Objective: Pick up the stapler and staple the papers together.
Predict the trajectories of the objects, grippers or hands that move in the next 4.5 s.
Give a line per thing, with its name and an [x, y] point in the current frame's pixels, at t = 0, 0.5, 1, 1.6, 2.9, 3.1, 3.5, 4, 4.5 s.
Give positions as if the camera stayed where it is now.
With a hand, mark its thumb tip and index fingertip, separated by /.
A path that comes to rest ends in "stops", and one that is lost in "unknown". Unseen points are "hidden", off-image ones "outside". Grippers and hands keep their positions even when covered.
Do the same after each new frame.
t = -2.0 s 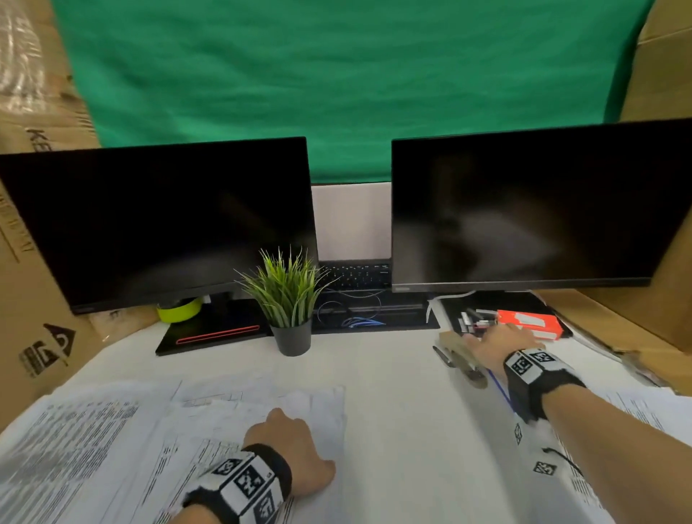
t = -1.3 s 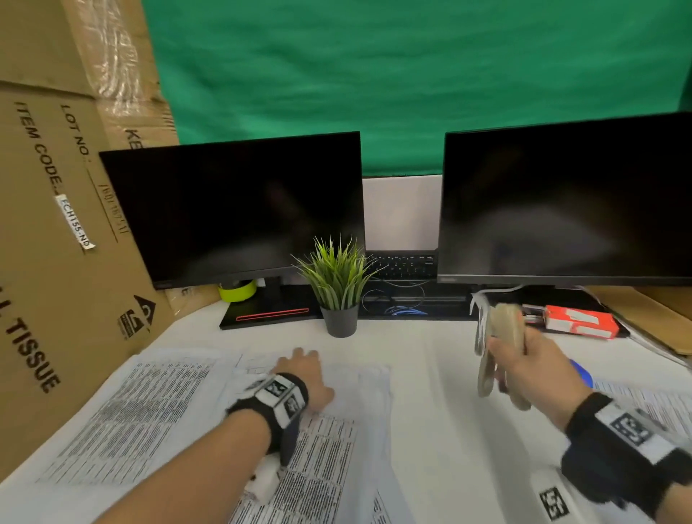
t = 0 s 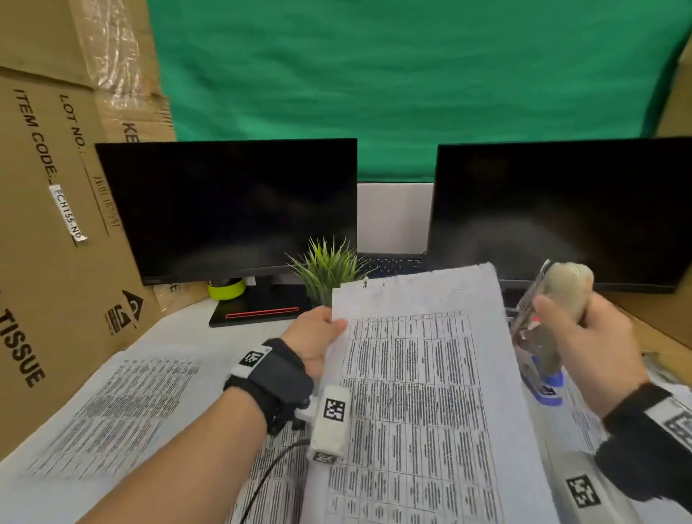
beige metal hole punch: [554, 313] [482, 399] [425, 405] [411, 370] [454, 402] [452, 403] [438, 380] [450, 392] [459, 364]
set of printed papers: [416, 405] [476, 454] [465, 434] stops
left hand: [344, 329]/[349, 330] [420, 452]/[399, 368] [428, 487]/[396, 391] [428, 487]/[396, 390] [432, 467]/[421, 385] [430, 470]/[421, 387] [427, 473]/[422, 387] [425, 474]/[432, 390] [425, 474]/[431, 393]
right hand: [539, 293]/[543, 294] [477, 397]/[484, 396] [432, 405]/[425, 391] [415, 373]/[414, 361] [462, 403]/[454, 397] [462, 405]/[452, 396] [443, 376]/[444, 372] [459, 392]/[453, 380] [465, 367]/[467, 355]

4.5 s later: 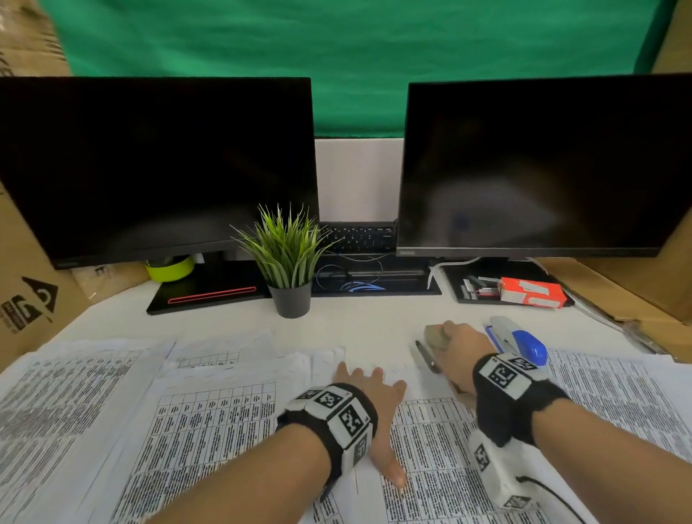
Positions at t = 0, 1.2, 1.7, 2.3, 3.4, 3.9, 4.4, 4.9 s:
beige metal hole punch: [434, 347] [425, 367] [462, 345] [448, 382] [438, 378] [428, 370] [474, 385] [456, 370]
left hand: [394, 479]/[402, 379] [395, 480]/[413, 383] [398, 480]/[415, 381] [397, 474]/[416, 379] [397, 479]/[414, 380] [395, 478]/[414, 379] [395, 481]/[416, 382] [396, 481]/[429, 385]
right hand: [440, 349]/[442, 334] [427, 366]/[434, 354] [466, 345]/[469, 329] [458, 379]/[455, 370] [448, 377]/[441, 369] [434, 367]/[434, 356] [481, 378]/[472, 373] [465, 371]/[462, 356]

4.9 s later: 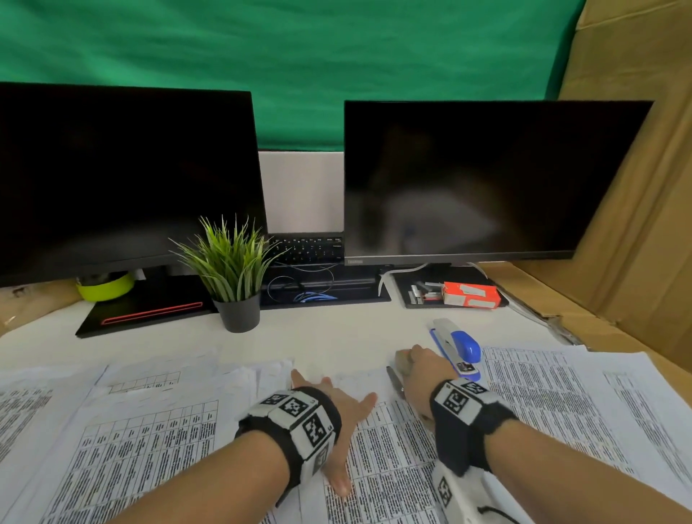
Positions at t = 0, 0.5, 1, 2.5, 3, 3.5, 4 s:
beige metal hole punch: [400, 373] [445, 386] [425, 371] [438, 353] [327, 391] outside outside
left hand: [339, 489]/[375, 390] [390, 464]/[391, 380] [390, 474]/[405, 382] [390, 476]/[405, 384] [312, 386]/[291, 355] outside outside
right hand: [408, 373]/[406, 359] [448, 390]/[439, 373] [424, 373]/[421, 358] [437, 351]/[438, 338] [343, 383]/[335, 379] outside outside

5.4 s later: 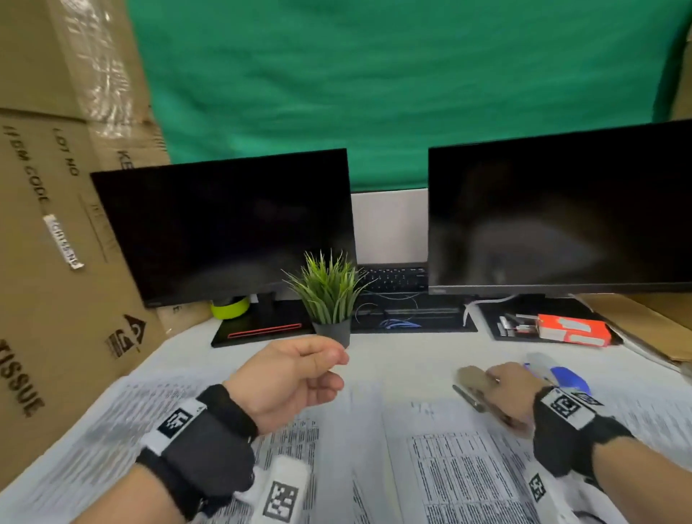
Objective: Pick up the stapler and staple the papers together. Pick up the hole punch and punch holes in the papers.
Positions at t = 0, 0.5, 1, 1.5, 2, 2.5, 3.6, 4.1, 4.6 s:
blue and white stapler: [560, 377] [564, 381] [567, 386] [570, 390] [521, 405] [657, 286] [613, 198] outside [652, 391]
beige metal hole punch: [478, 391] [493, 390] [507, 390] [521, 362] stops
set of printed papers: [465, 470] [465, 470] [465, 470] [465, 470] [474, 472] [520, 374] [565, 448] [579, 442] outside
left hand: [340, 359]/[344, 360] outside [227, 437]/[224, 451] [418, 465]/[390, 406] [427, 445]/[419, 410] [446, 257]/[441, 227] [456, 324]/[474, 301] [446, 338]/[467, 328] [423, 437]/[398, 389]

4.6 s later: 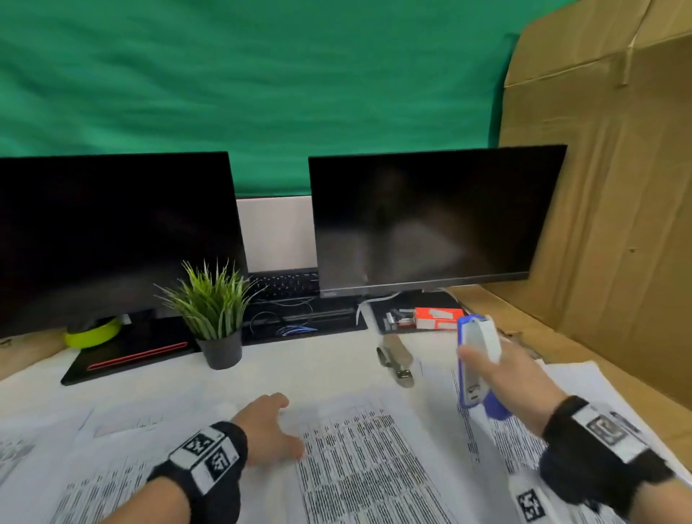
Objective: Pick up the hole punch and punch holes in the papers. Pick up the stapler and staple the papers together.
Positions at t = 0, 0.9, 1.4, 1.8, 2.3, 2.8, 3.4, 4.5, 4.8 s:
blue and white stapler: [479, 364] [421, 393] [441, 350] [427, 201] [399, 208] [492, 336] [438, 400] [367, 349] [367, 349]
beige metal hole punch: [396, 359] [396, 359] [396, 359] [396, 359] [396, 359] [396, 359] [396, 359] [396, 331] [424, 336]
set of printed papers: [362, 465] [352, 429] [341, 369] [355, 384] [352, 408] [406, 385] hidden hidden hidden
set of printed papers: [108, 488] [108, 488] [108, 488] [108, 488] [108, 488] [108, 488] [108, 488] [146, 485] [238, 448]
left hand: [307, 441]/[287, 397] [302, 385]/[295, 349] [280, 331]/[287, 305] [293, 319]/[309, 291] [290, 334]/[302, 313] [332, 320]/[347, 307] [203, 442]/[196, 412] [107, 391]/[95, 400] [164, 365]/[163, 372]
right hand: [459, 346]/[467, 368] [406, 379]/[399, 383] [418, 331]/[421, 319] [391, 176]/[407, 195] [376, 168]/[382, 197] [463, 299]/[454, 326] [412, 388]/[423, 378] [402, 328]/[405, 338] [426, 321]/[421, 323]

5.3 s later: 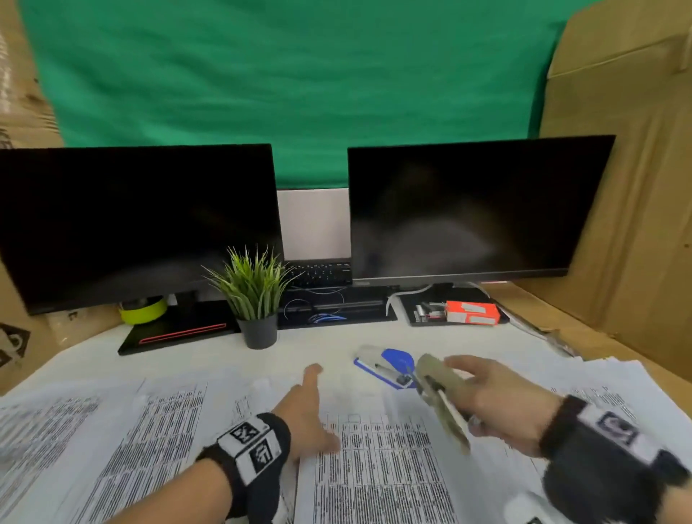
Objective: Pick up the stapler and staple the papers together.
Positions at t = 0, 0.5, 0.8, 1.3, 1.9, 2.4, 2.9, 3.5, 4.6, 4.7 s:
beige metal hole punch: [441, 394] [394, 354] [344, 415] [317, 405] [352, 408] [331, 385] [340, 403] [362, 383] [345, 399] [345, 394]
left hand: [341, 443]/[321, 370] [343, 477]/[312, 401] [344, 482]/[309, 401] [339, 476]/[302, 397] [344, 484]/[316, 396] [346, 490]/[319, 399] [345, 489]/[321, 399] [345, 488]/[320, 395] [360, 483]/[335, 396] [360, 483]/[335, 396]
right hand: [446, 396]/[431, 378] [394, 356]/[393, 346] [351, 420]/[342, 401] [330, 429]/[321, 384] [365, 412]/[358, 389] [344, 401]/[337, 369] [358, 420]/[344, 388] [370, 390]/[362, 368] [361, 420]/[354, 377] [360, 416]/[354, 374]

